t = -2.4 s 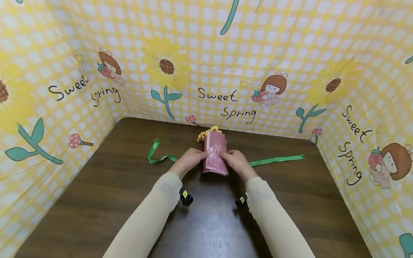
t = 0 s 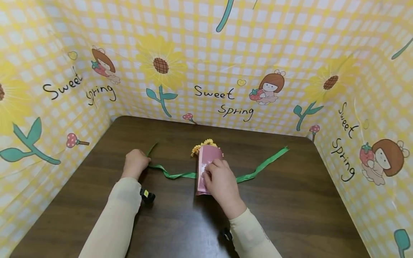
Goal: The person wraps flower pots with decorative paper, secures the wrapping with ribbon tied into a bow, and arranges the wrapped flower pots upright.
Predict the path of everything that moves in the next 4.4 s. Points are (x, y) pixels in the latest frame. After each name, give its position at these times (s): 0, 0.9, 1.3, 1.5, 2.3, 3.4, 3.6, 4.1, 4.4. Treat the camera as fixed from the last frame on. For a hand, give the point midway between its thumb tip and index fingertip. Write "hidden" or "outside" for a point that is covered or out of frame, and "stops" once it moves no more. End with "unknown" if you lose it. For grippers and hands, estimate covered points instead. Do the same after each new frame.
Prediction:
green satin ribbon: (192, 176) (202, 158) (245, 177) (212, 161) (212, 161) (219, 168) stops
left hand: (143, 160) (224, 127) (223, 148) (206, 158) (205, 173) stops
right hand: (198, 172) (200, 173) (201, 173) (201, 171) (212, 163) (248, 186) unknown

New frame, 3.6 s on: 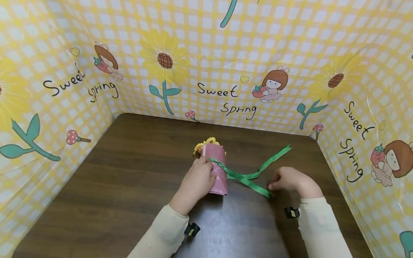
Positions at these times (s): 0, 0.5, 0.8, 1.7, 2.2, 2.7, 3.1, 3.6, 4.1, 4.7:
green satin ribbon: (223, 167) (221, 166) (221, 166) (221, 165) (217, 162) stops

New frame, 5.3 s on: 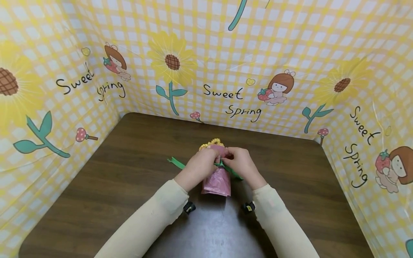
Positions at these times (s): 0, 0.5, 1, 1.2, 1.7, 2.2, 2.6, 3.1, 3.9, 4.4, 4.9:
left hand: (209, 165) (208, 165) (208, 160) (208, 159) (208, 160) (207, 160) (207, 161) (206, 161) (201, 160) (197, 160) (195, 161)
right hand: (215, 157) (212, 165) (214, 165) (213, 166) (221, 160) (221, 156) (222, 154) (224, 155) (227, 159) (230, 163) (234, 164)

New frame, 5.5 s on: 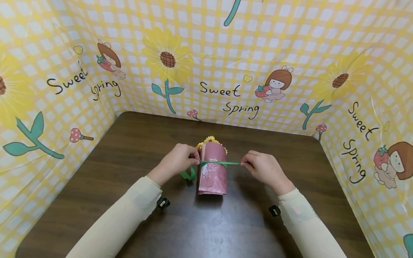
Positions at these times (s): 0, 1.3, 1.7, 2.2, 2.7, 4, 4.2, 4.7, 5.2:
left hand: (192, 162) (190, 162) (194, 158) (197, 157) (197, 155) (203, 160) (203, 160) (203, 160) (203, 152)
right hand: (234, 163) (236, 165) (235, 164) (236, 162) (237, 162) (230, 138) (218, 138) (202, 149) (204, 156)

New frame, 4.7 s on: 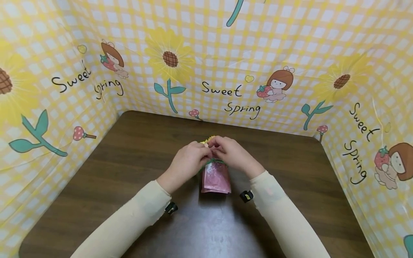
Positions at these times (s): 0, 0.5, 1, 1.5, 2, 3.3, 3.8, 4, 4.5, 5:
left hand: (204, 159) (204, 151) (206, 151) (197, 148) (194, 145) (208, 167) (205, 153) (207, 155) (211, 153) (213, 152)
right hand: (204, 148) (205, 155) (208, 155) (212, 154) stops

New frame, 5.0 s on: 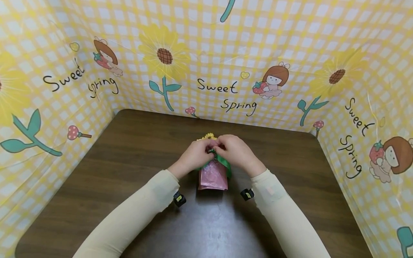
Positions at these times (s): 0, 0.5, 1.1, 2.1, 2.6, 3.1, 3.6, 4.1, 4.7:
left hand: (209, 150) (209, 151) (208, 150) (205, 148) (202, 148) (201, 147) (200, 147) (198, 147) (197, 148)
right hand: (209, 149) (210, 149) (212, 149) (215, 151) (215, 150) stops

